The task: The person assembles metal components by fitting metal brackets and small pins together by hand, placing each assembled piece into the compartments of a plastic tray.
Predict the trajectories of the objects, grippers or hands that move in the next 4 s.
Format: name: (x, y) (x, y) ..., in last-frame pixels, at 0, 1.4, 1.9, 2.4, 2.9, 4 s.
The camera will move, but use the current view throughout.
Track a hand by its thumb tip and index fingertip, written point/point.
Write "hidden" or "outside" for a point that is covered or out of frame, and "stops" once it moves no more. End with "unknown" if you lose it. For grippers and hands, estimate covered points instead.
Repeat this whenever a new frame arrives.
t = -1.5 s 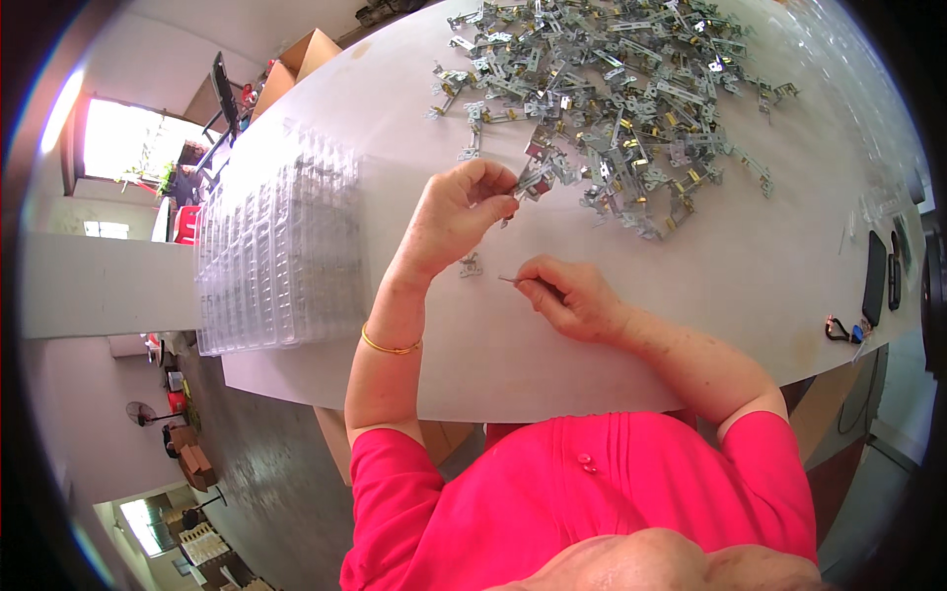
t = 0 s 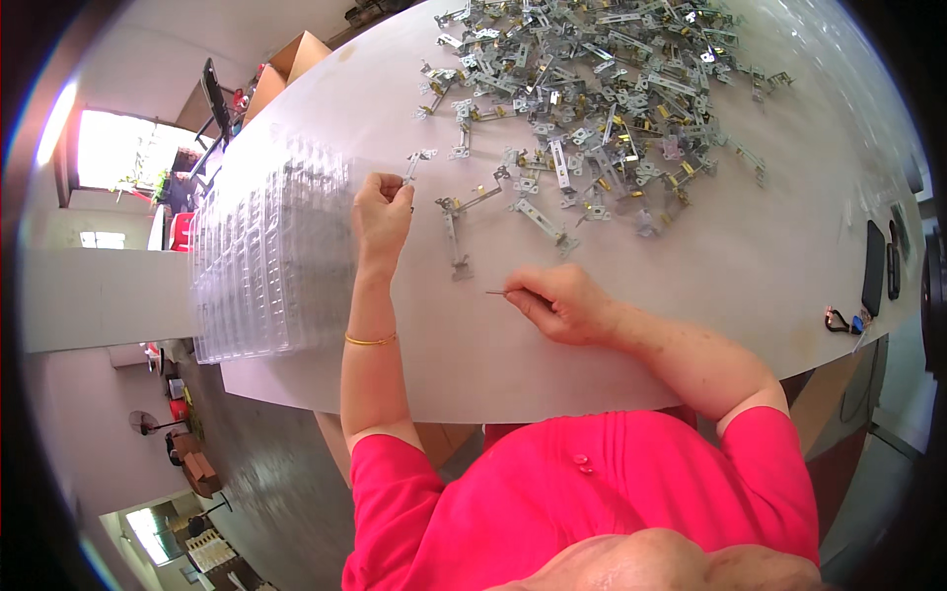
thin metal pin tool: (509, 293) (545, 226) (548, 229) (562, 216) (547, 228) (556, 226)
slotted metal bracket: (476, 198) (519, 216) (533, 230) (528, 242) (514, 225) (545, 258)
left hand: (409, 184)/(401, 179) (505, 217)/(527, 233) (520, 231)/(526, 239) (533, 242)/(534, 246) (497, 219)/(518, 238) (536, 258)/(539, 276)
right hand: (515, 303)/(512, 296) (553, 238)/(551, 236) (549, 240)/(550, 228) (559, 225)/(564, 221) (552, 236)/(557, 236) (553, 236)/(555, 237)

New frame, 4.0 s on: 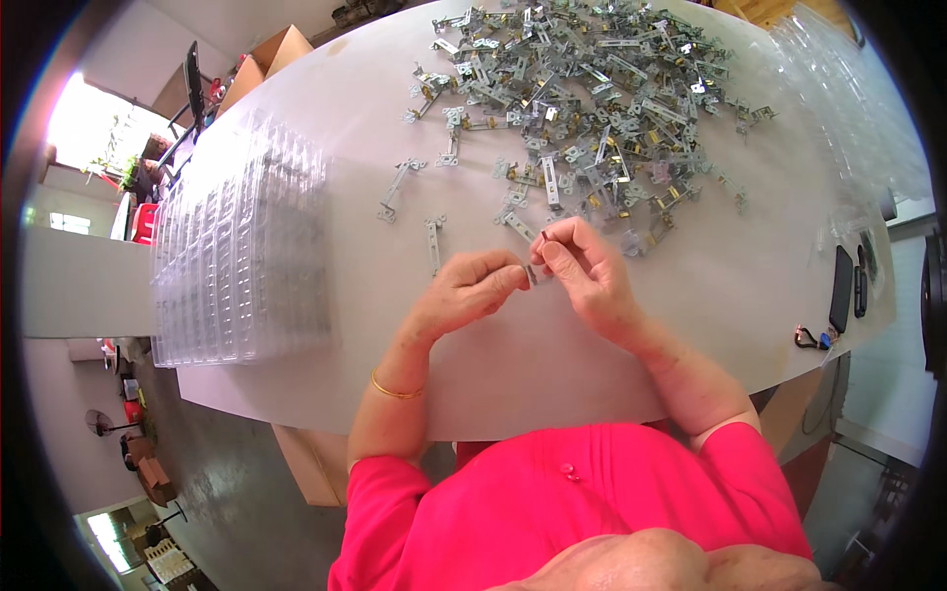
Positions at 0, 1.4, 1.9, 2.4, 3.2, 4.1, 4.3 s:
thin metal pin tool: (546, 241) (533, 244) (537, 239) (544, 238) (561, 224) (532, 242) (531, 243)
slotted metal bracket: (530, 273) (489, 240) (501, 243) (502, 245) (511, 251) (519, 254) (529, 262)
left hand: (524, 273)/(523, 291) (465, 226)/(495, 223) (487, 231)/(511, 251) (490, 232)/(506, 250) (513, 250)/(517, 266) (508, 254)/(508, 265) (517, 263)/(514, 272)
right hand: (543, 251)/(545, 252) (538, 252)/(533, 250) (540, 251)/(539, 248) (541, 248)/(546, 236) (555, 238)/(558, 235) (542, 250)/(533, 243) (547, 249)/(533, 244)

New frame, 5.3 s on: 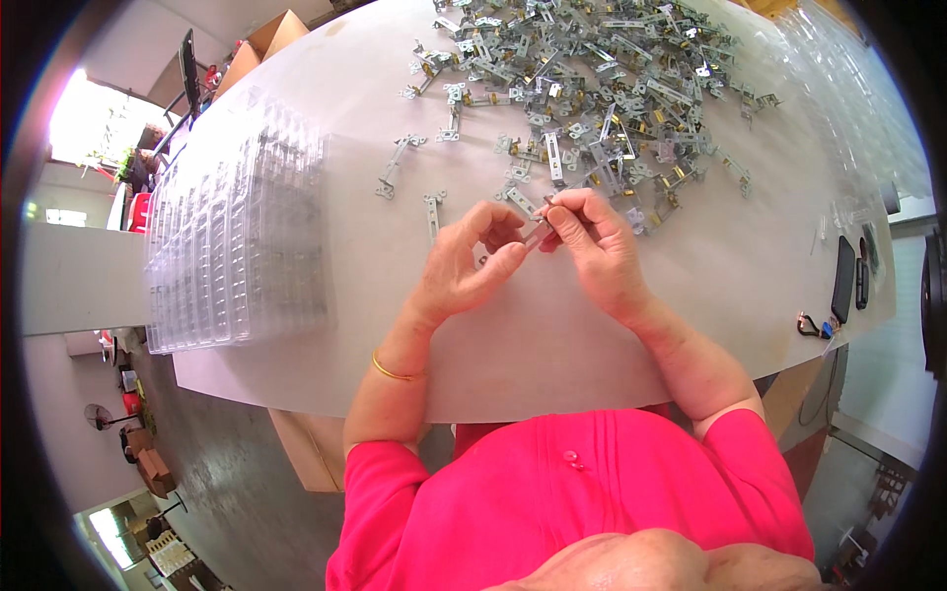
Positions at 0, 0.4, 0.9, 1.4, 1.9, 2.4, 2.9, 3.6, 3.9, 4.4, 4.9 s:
thin metal pin tool: (552, 207) (567, 198) (540, 226) (552, 208) (532, 228) (539, 232) (542, 231) (539, 233) (540, 242) (523, 248) (523, 251)
slotted metal bracket: (519, 244) (521, 209) (520, 215) (505, 199) (497, 284) (499, 285) (171, 286) (169, 289) (171, 295) hidden hidden
left hand: (524, 244)/(517, 233) (508, 229)/(516, 224) (520, 233)/(514, 210) (495, 222)/(490, 220) (493, 297)/(480, 285) (492, 303)/(477, 306) (176, 305)/(174, 305) (172, 289)/(168, 297) (172, 292)/(170, 301) (376, 263)/(362, 253) (448, 206)/(427, 205)
right hand: (552, 214)/(545, 213) (564, 207)/(565, 199) (540, 232)/(542, 226) (553, 219)/(555, 221) (534, 237)/(533, 241) (538, 243)/(538, 246) (543, 238)/(543, 243) (541, 238)/(541, 245) (543, 248)/(544, 254) (526, 257)/(528, 258) (526, 260)/(524, 259)

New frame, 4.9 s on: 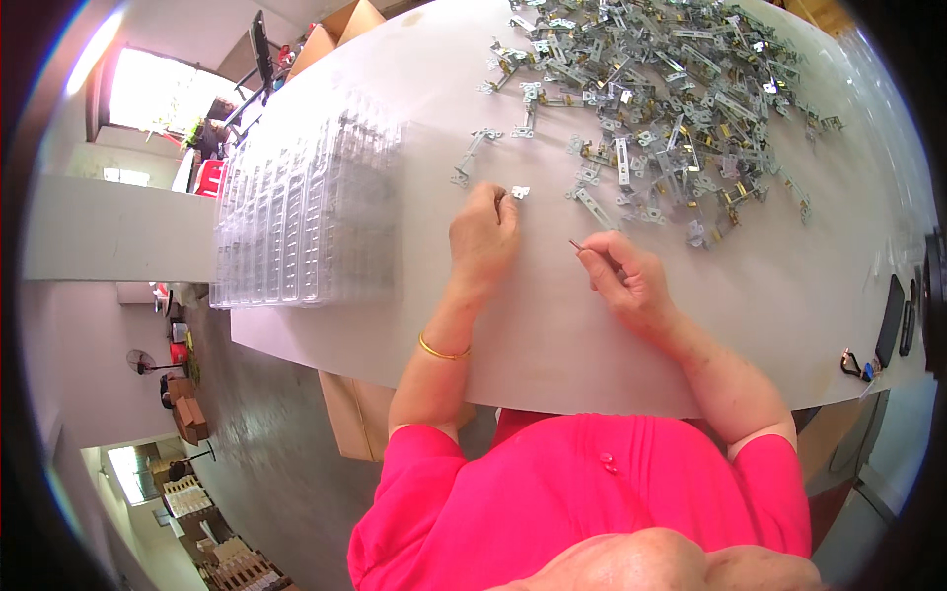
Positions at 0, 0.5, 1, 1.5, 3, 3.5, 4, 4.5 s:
thin metal pin tool: (584, 250) (587, 238) (586, 241) (584, 245) (575, 238) (600, 231) (577, 255) (615, 211)
slotted metal bracket: (507, 198) (564, 234) (556, 232) (557, 246) (571, 250) (572, 271) (545, 268) (564, 226)
left hand: (517, 199)/(498, 196) (554, 225)/(564, 233) (553, 229)/(559, 233) (566, 245)/(567, 241) (558, 243)/(552, 240) (572, 268)/(561, 267) (553, 236)/(557, 250) (534, 228)/(560, 198)
right hand: (586, 259)/(585, 257) (592, 251)/(591, 249) (590, 251)/(591, 248) (586, 252)/(586, 246) (594, 242)/(581, 245) (598, 246)/(598, 252) (581, 272)/(585, 263) (617, 223)/(607, 226)

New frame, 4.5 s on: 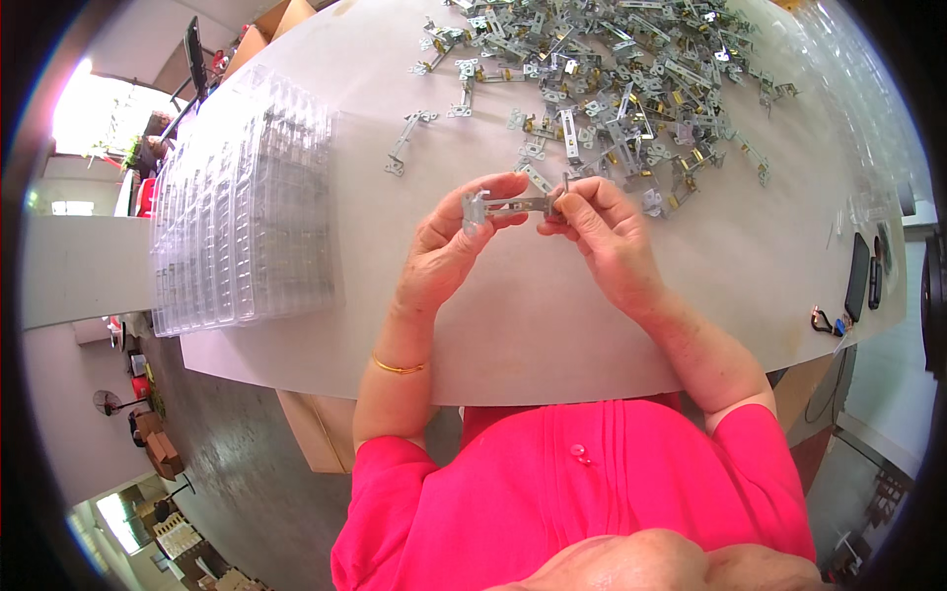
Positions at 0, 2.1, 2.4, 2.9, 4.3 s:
thin metal pin tool: (567, 186) (535, 213) (535, 215) (531, 222) (541, 206)
slotted metal bracket: (512, 207) (497, 217) (514, 227) (517, 252) (513, 199)
left hand: (480, 212)/(505, 177) (491, 209)/(498, 233) (510, 228)/(507, 240) (533, 257)/(518, 255) (520, 225)/(510, 205)
right hand: (570, 198)/(560, 202) (542, 224)/(544, 225) (544, 225)/(545, 221) (540, 231)/(535, 223) (552, 221)/(548, 208)

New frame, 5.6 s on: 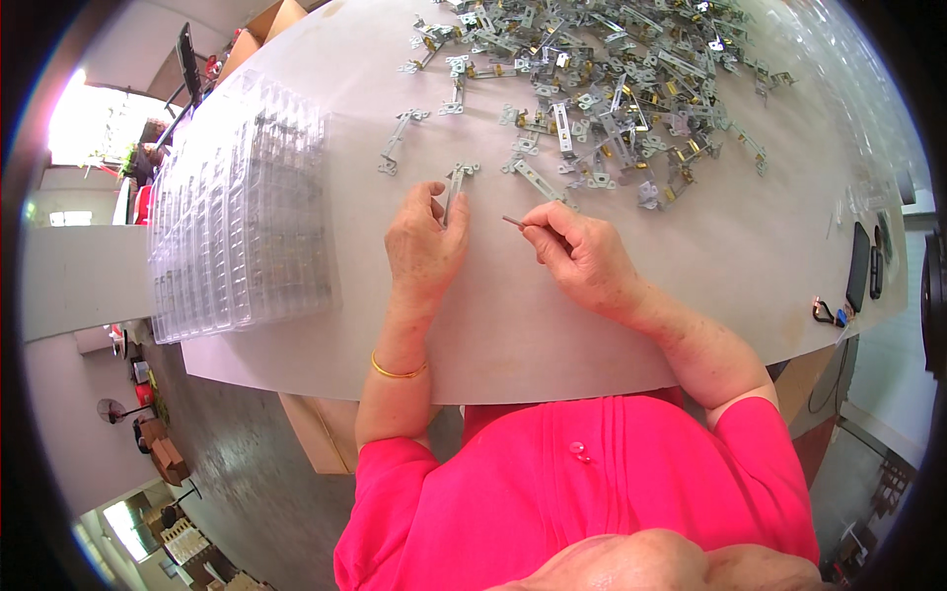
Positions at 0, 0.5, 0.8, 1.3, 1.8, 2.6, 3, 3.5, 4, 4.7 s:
thin metal pin tool: (521, 225) (518, 231) (520, 231) (537, 218) (540, 210) (545, 212) (547, 214) (550, 226) (521, 259) (539, 284)
slotted metal bracket: (453, 194) (454, 193) (459, 190) (475, 179) (358, 197) (172, 209) (176, 192) (194, 194) hidden hidden
left hand: (460, 198)/(442, 192) (459, 200)/(446, 196) (462, 198)/(446, 188) (470, 189)/(459, 185) (350, 218)/(337, 212) (173, 202)/(170, 211) (179, 192)/(176, 198) (182, 190)/(177, 199) (358, 199)/(354, 188) (533, 194)/(533, 183)
right hand: (529, 234)/(530, 231) (527, 242)/(528, 236) (529, 242)/(529, 236) (545, 225)/(545, 224) (548, 218)/(546, 220) (552, 217)/(551, 221) (554, 220)/(554, 220) (555, 230)/(555, 231) (528, 265)/(526, 256) (545, 293)/(545, 286)

